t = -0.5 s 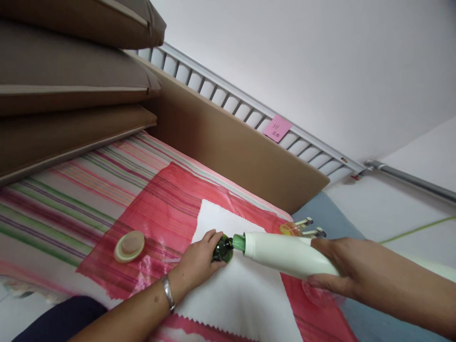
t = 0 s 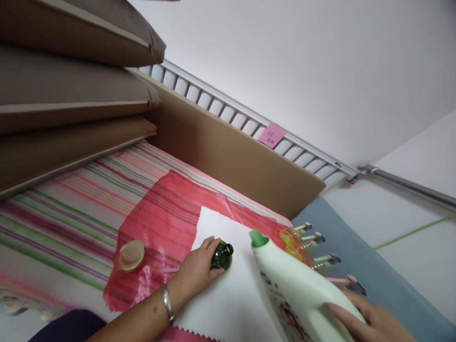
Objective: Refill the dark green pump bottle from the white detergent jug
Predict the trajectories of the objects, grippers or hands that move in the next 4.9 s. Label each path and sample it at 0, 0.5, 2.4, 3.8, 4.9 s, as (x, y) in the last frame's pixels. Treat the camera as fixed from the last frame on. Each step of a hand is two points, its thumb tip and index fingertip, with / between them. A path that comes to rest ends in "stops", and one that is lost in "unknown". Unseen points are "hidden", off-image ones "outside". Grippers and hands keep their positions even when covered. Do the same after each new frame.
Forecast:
white detergent jug: (303, 294) (267, 232) (251, 215) stops
black pump head with tube: hidden hidden (275, 291) (236, 243) (235, 245)
left hand: (220, 272)/(222, 241) (215, 267)/(218, 239) (233, 277)/(235, 249) (219, 276)/(220, 238) (220, 277)/(220, 238)
right hand: (327, 299)/(337, 294) (279, 232)/(278, 240) (271, 291)/(262, 271) (230, 249)/(230, 237) (228, 249)/(229, 239)

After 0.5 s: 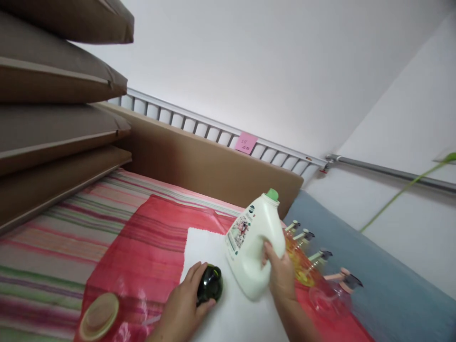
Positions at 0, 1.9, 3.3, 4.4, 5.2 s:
white detergent jug: (254, 245) (238, 228) stops
black pump head with tube: hidden (266, 318) (225, 265) (224, 268) (224, 271)
left hand: (207, 301)/(207, 265) (220, 313)/(220, 275) (212, 311)/(208, 263) (214, 313)/(209, 263) (214, 314)/(209, 263)
right hand: (265, 242)/(267, 250) (260, 321)/(252, 295) (218, 275)/(218, 259) (216, 276)/(218, 262) (215, 278)/(219, 262)

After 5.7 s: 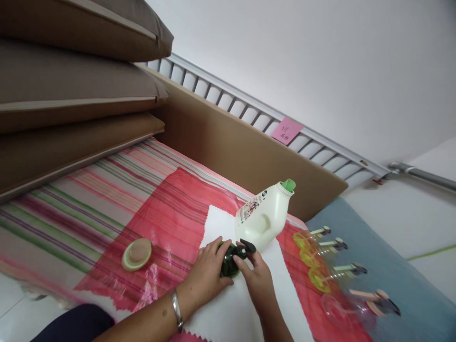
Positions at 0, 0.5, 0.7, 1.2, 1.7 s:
left hand: (230, 283)/(230, 241) (230, 283)/(231, 240) (228, 280)/(231, 241) (221, 266)/(227, 241) (221, 267)/(228, 240)

